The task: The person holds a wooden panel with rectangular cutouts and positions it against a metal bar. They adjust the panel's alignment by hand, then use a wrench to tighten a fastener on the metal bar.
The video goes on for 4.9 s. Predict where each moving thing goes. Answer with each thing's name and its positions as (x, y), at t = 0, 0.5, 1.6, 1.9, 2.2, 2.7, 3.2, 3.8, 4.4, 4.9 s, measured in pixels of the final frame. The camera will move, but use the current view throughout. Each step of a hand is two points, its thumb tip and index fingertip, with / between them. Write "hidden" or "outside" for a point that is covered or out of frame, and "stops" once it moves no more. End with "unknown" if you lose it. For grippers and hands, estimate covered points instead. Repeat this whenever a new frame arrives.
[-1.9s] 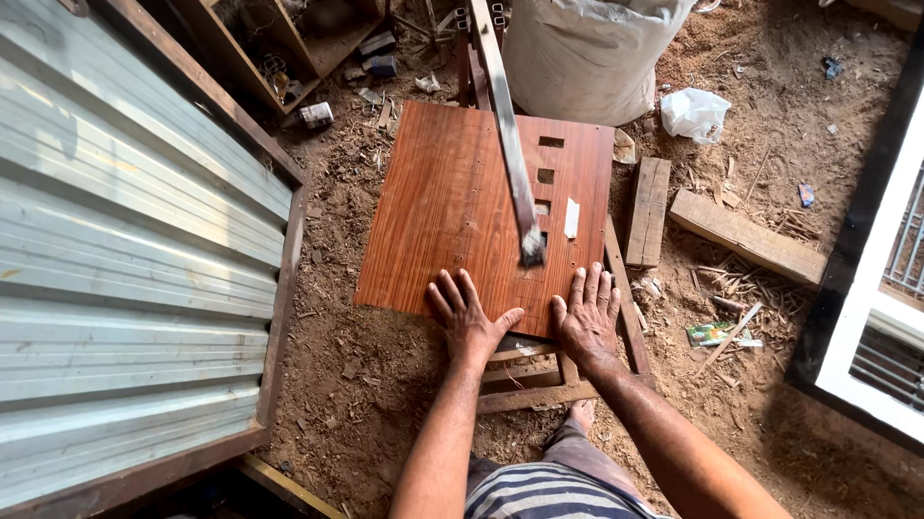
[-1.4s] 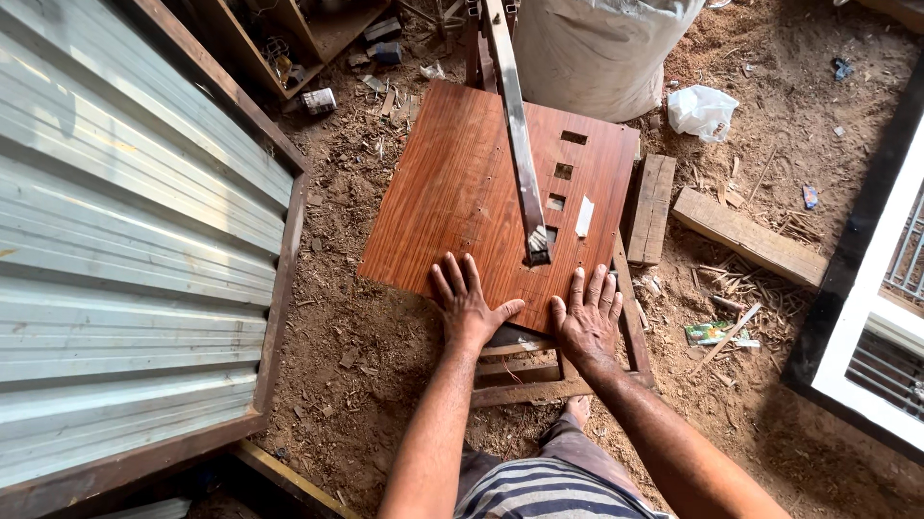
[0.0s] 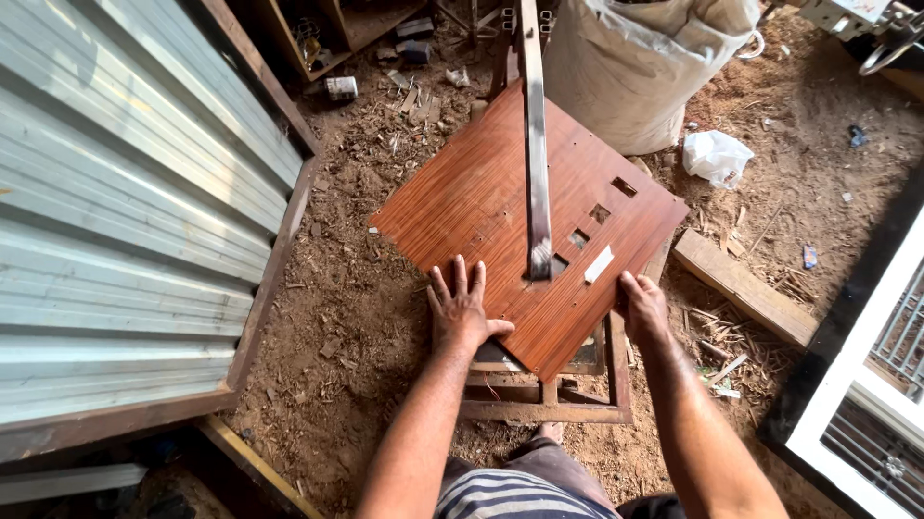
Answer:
reddish-brown wooden panel with rectangular cutouts: (531, 221) (563, 226) (602, 255) (605, 254) (606, 254) (607, 253) (608, 251) stops
left hand: (514, 329)/(478, 258) (501, 325)/(494, 244) (499, 299)/(505, 244) (509, 286)/(498, 255) (513, 279)/(499, 250) (513, 276)/(500, 248) (513, 274)/(500, 246) stops
right hand: (626, 274)/(620, 278) (629, 314)/(625, 315) (623, 365)/(624, 370) (648, 362)/(645, 367) (647, 361)/(642, 369) (645, 361)/(641, 369) (647, 359)/(641, 366) (646, 359)/(639, 366) (646, 359)/(639, 366) (712, 354)/(754, 361)

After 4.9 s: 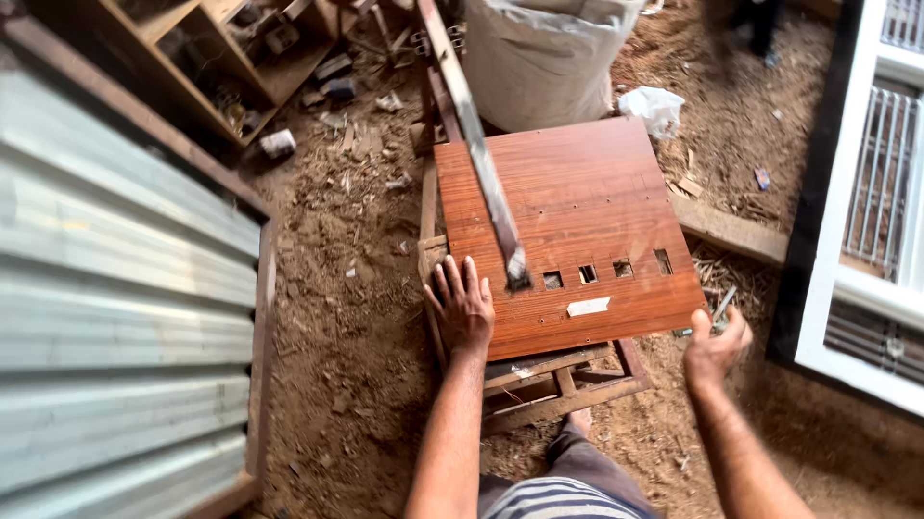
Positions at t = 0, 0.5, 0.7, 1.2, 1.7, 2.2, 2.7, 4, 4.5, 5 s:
reddish-brown wooden panel with rectangular cutouts: (563, 235) (566, 234) (575, 238) (581, 243) (580, 245) (588, 248) (608, 294) (612, 317) (601, 335) (593, 349)
left hand: (485, 280)/(464, 257) (483, 283)/(459, 264) (482, 281)/(460, 260) (481, 279)/(462, 256) (480, 279)/(460, 256) (483, 282)/(466, 256) (486, 281)/(481, 254) (494, 282)/(482, 253) (494, 272)/(491, 246) (495, 269)/(496, 250)
right hand: (691, 311)/(730, 306) (677, 317)/(689, 287) (677, 333)/(695, 306) (675, 354)/(699, 327) (675, 350)/(696, 326) (677, 367)/(692, 344) (651, 437)/(652, 438) (643, 445)/(645, 456) (642, 447)/(644, 465) (607, 473)/(603, 488)

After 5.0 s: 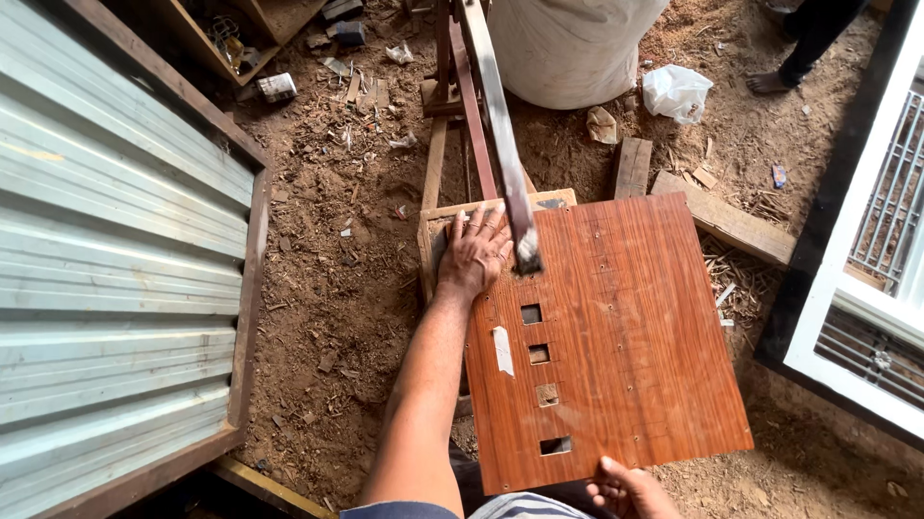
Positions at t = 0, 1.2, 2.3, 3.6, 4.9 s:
reddish-brown wooden panel with rectangular cutouts: (603, 336) (609, 346) (592, 331) (551, 363) (511, 367)
left hand: (507, 247)/(509, 226) (509, 242)/(518, 221) (490, 259)/(481, 220) (494, 259)/(486, 231) (504, 250)/(508, 223)
right hand: (606, 457)/(600, 471) (590, 465)/(574, 480) (692, 349)/(693, 331) (645, 436)/(645, 428) (633, 361)/(646, 328)

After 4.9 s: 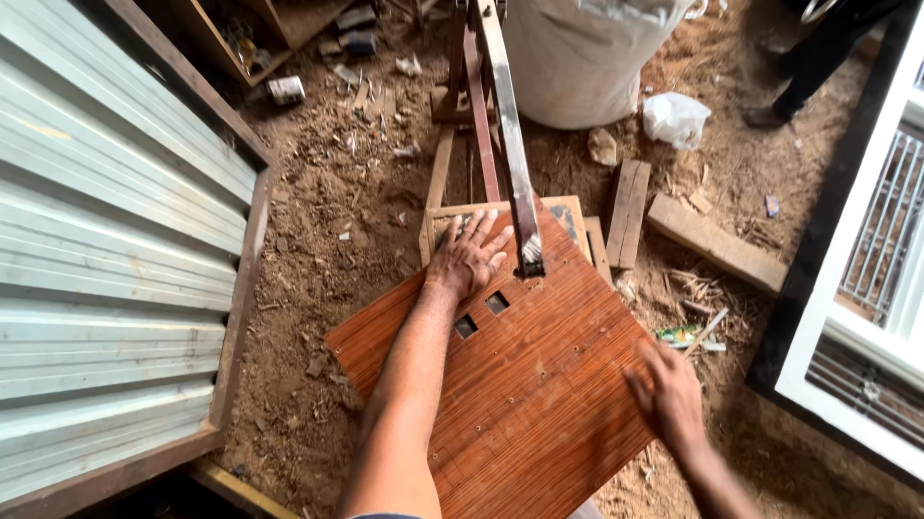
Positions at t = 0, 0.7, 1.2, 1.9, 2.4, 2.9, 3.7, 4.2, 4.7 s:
reddish-brown wooden panel with rectangular cutouts: (502, 375) (492, 358) (483, 352) (476, 344) (475, 340) (475, 338) (476, 336) (468, 333) (455, 330)
left hand: (503, 257)/(509, 230) (411, 393)/(345, 388) (390, 370)/(335, 356) (382, 327)/(334, 299) (384, 315)/(338, 284) (384, 313)/(339, 282) (385, 311)/(340, 280) (437, 444)/(417, 472) (447, 443)/(449, 445)
right hand: (625, 376)/(640, 343) (590, 339)/(608, 298) (579, 351)/(608, 310) (567, 364)/(607, 325) (564, 369)/(608, 333) (565, 366)/(608, 331) (565, 365)/(607, 328) (560, 370)/(601, 333) (562, 377)/(585, 334)

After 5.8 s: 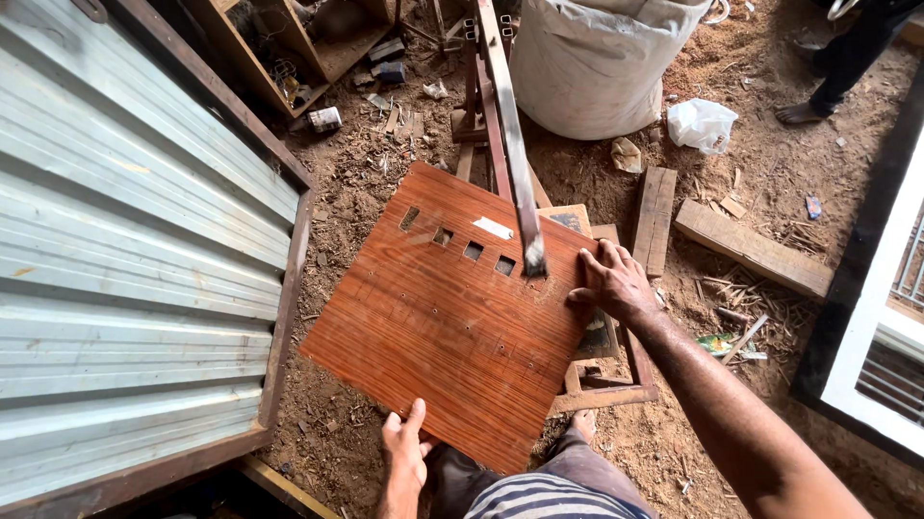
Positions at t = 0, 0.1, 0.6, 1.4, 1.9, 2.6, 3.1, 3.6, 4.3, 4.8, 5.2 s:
reddish-brown wooden panel with rectangular cutouts: (455, 310) (455, 308) (455, 289) (471, 253) (479, 244) (474, 244) (474, 239) (475, 236) (477, 229) stops
left hand: (418, 402)/(419, 401) (415, 396)/(415, 395) (388, 358)/(391, 363) (379, 290)/(378, 293) (382, 269)/(372, 272) (413, 333)/(364, 327) (404, 323)/(357, 310) (400, 316)/(354, 302) (400, 305)/(354, 291) (399, 303)/(353, 288) (388, 286)/(353, 267)
right hand: (568, 300)/(586, 249) (569, 302)/(587, 251) (565, 309)/(593, 266) (566, 312)/(606, 283) (563, 313)/(606, 283) (570, 328)/(608, 276) (562, 333)/(607, 284) (556, 330)/(604, 284) (555, 326)/(603, 281) (554, 326)/(602, 282) (547, 352)/(588, 305)

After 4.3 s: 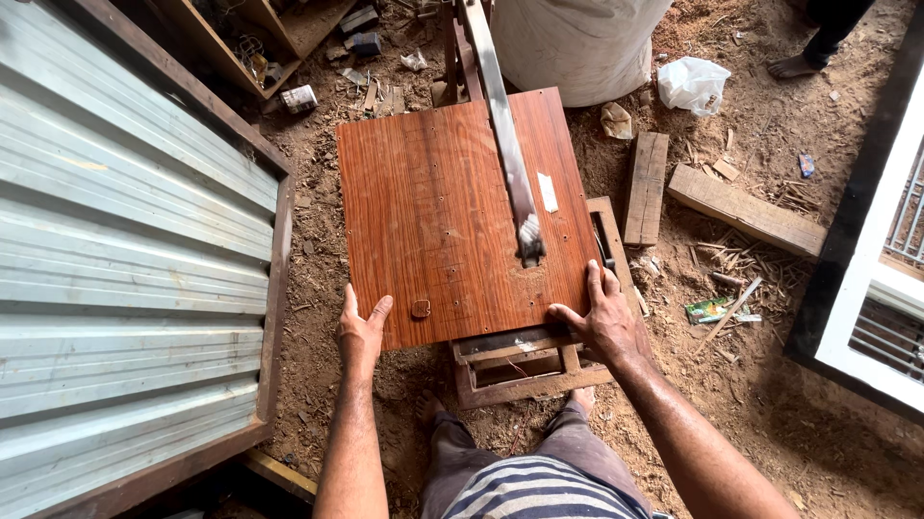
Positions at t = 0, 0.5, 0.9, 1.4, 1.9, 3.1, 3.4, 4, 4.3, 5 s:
reddish-brown wooden panel with rectangular cutouts: (465, 215) (465, 213) (472, 215) (467, 222) (461, 222) (452, 216) (453, 215) (467, 211) (473, 203) (496, 199)
left hand: (390, 299)/(342, 287) (389, 297)/(341, 284) (377, 280)/(339, 262) (388, 301)/(331, 300) (385, 308)/(331, 310) (386, 301)/(332, 303) (385, 300)/(333, 303) (382, 285)/(334, 275) (419, 295)/(390, 269) (453, 269)/(401, 273)
right hand: (551, 311)/(598, 261) (549, 310)/(597, 262) (544, 338)/(584, 287) (545, 343)/(575, 289) (546, 336)/(574, 280) (546, 325)/(572, 272) (546, 325)/(573, 272) (545, 328)/(579, 280) (542, 328)/(577, 285) (532, 351)/(556, 303)

